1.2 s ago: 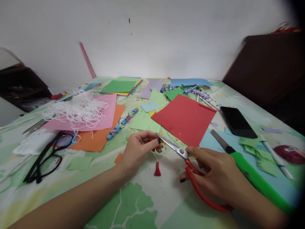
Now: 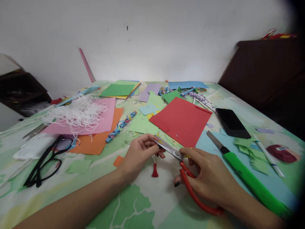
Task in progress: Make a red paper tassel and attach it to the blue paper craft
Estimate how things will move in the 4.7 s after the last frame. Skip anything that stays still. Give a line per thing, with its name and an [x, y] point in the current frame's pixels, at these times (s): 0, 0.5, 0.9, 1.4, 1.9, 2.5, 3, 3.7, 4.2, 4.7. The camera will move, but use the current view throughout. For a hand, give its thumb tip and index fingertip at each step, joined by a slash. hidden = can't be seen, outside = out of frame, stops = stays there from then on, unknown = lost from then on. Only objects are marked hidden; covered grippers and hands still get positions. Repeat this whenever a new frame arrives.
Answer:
right hand: [175, 174]/[178, 158] [175, 173]/[177, 157] [174, 173]/[177, 157] [175, 173]/[177, 156] [175, 173]/[178, 157] [173, 174]/[178, 159] [176, 172]/[178, 158] [175, 174]/[178, 158] [175, 174]/[178, 159] [176, 174]/[178, 165]

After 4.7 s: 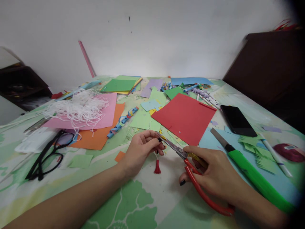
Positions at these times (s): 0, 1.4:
right hand: [180, 171]/[182, 162] [181, 173]/[185, 168]

